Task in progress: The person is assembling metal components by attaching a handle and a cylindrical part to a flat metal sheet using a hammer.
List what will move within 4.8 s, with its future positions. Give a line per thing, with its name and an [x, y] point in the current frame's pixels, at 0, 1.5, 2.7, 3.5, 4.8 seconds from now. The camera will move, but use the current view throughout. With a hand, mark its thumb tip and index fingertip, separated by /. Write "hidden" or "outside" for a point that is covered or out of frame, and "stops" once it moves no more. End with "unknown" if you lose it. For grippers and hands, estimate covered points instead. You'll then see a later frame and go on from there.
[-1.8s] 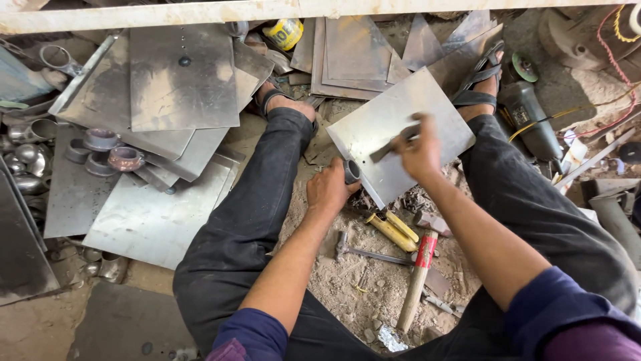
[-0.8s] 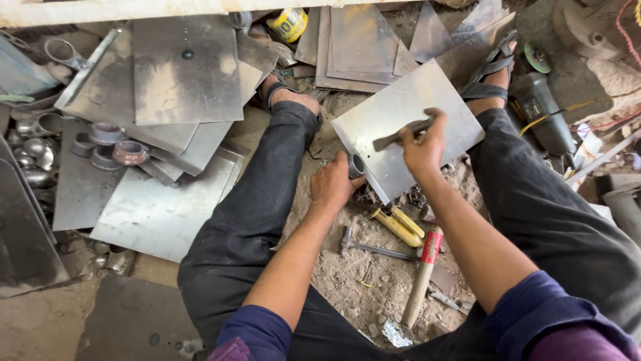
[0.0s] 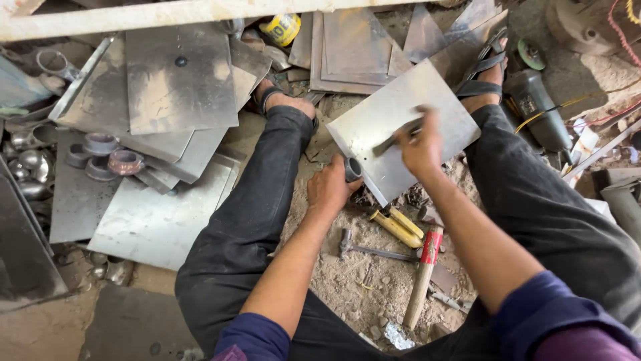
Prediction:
flat dark steel chisel: [400, 135] [386, 147] [406, 154] [387, 197] [372, 164]
right hand: [405, 131]/[419, 107] [397, 136]/[409, 112] [409, 153]/[424, 140] [397, 209]/[390, 190] [375, 173]/[365, 153]

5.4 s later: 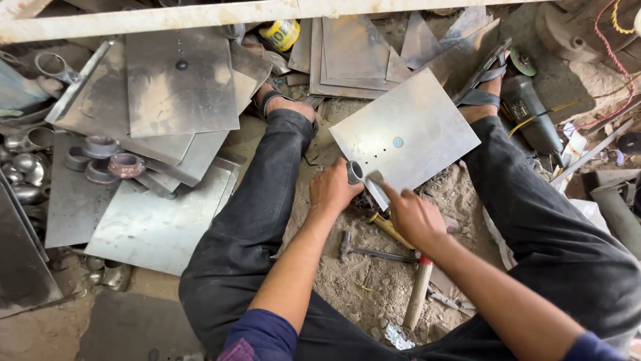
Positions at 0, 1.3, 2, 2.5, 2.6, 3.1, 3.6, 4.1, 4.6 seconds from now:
flat dark steel chisel: [391, 196] [387, 183] [388, 185] [393, 182] [386, 186] [406, 168] [393, 138] [410, 127] [400, 133]
right hand: [390, 197]/[379, 177] [388, 201]/[381, 165] [389, 203]/[384, 168] [398, 199]/[386, 163] [390, 202]/[384, 170] [410, 173]/[417, 164] [389, 135]/[403, 118] [410, 129]/[424, 108] [398, 134]/[407, 112]

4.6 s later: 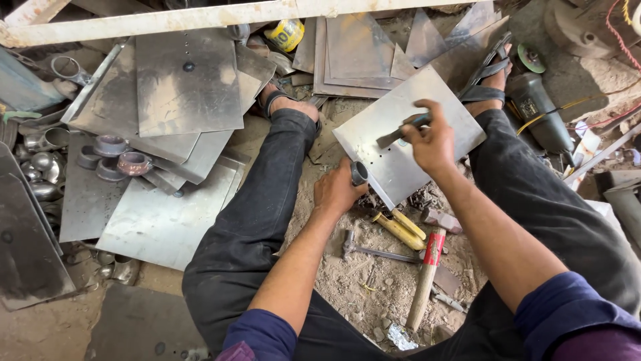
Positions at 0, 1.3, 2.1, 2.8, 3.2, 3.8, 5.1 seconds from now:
flat dark steel chisel: [404, 130] [403, 141] [397, 147] [400, 147] [408, 139] [393, 150] [454, 136]
right hand: [402, 132]/[411, 110] [409, 131]/[419, 109] [402, 141]/[414, 120] [396, 145]/[416, 123] [403, 141]/[419, 117] [395, 146]/[410, 123] [450, 133]/[477, 119]

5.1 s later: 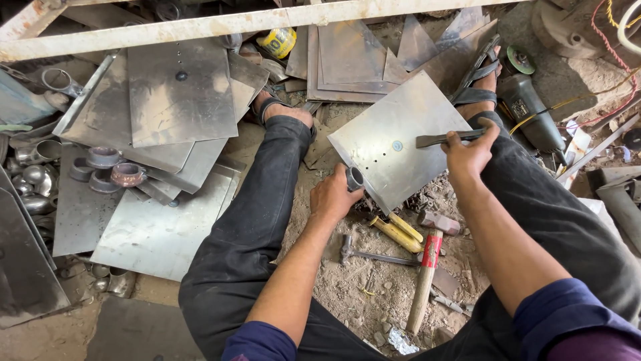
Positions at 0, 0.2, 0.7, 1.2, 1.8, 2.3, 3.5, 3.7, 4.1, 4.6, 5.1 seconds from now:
flat dark steel chisel: [448, 138] [388, 157] [403, 147] [433, 135] [419, 141] [435, 132] [369, 165] [395, 151] [392, 178] [362, 152] [366, 158]
right hand: [444, 135]/[469, 121] [395, 151]/[414, 128] [401, 147]/[421, 124] [425, 135]/[445, 114] [416, 141]/[435, 120] [424, 133]/[441, 114] [374, 160]/[375, 154] [390, 150]/[404, 140] [400, 182]/[403, 173] [364, 157]/[359, 144] [368, 164]/[363, 150]

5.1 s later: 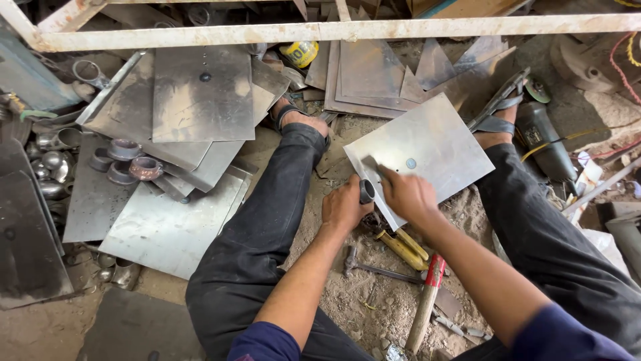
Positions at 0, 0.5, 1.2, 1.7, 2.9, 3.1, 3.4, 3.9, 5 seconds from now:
flat dark steel chisel: [383, 173] [405, 216] [390, 189] [399, 194] [369, 310] [354, 303] stops
small metal-handled hammer: [379, 271] [379, 271] [379, 271] [379, 271] [379, 271] [379, 271] [379, 271] [381, 272] [406, 243]
right hand: [385, 180]/[381, 166] [409, 220]/[404, 203] [395, 200]/[393, 181] [401, 203]/[396, 182] [375, 322]/[367, 306] [377, 307]/[370, 293] [407, 278]/[397, 269] [408, 281]/[398, 271] [408, 262]/[411, 266]

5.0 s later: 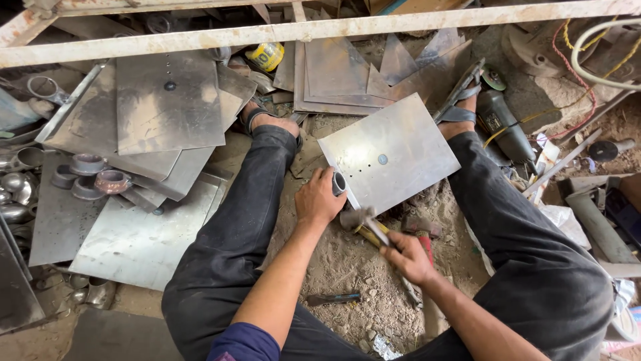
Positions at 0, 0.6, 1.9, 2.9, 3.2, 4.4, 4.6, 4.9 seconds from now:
steel hoe blade with ring socket: [388, 155] [375, 154] stops
small metal-handled hammer: [378, 233] [393, 192] [378, 167] [379, 171] [373, 176] [374, 179] [373, 177] [374, 164]
left hand: [345, 193]/[329, 170] [332, 186]/[318, 172] [334, 190]/[318, 171] [334, 190]/[319, 172] [334, 190]/[319, 173] [333, 189]/[318, 172] stops
right hand: [382, 251]/[385, 255] [397, 213]/[396, 210] [385, 190]/[384, 168] [389, 201]/[388, 174] [383, 200]/[378, 176] [387, 197]/[381, 170] stops

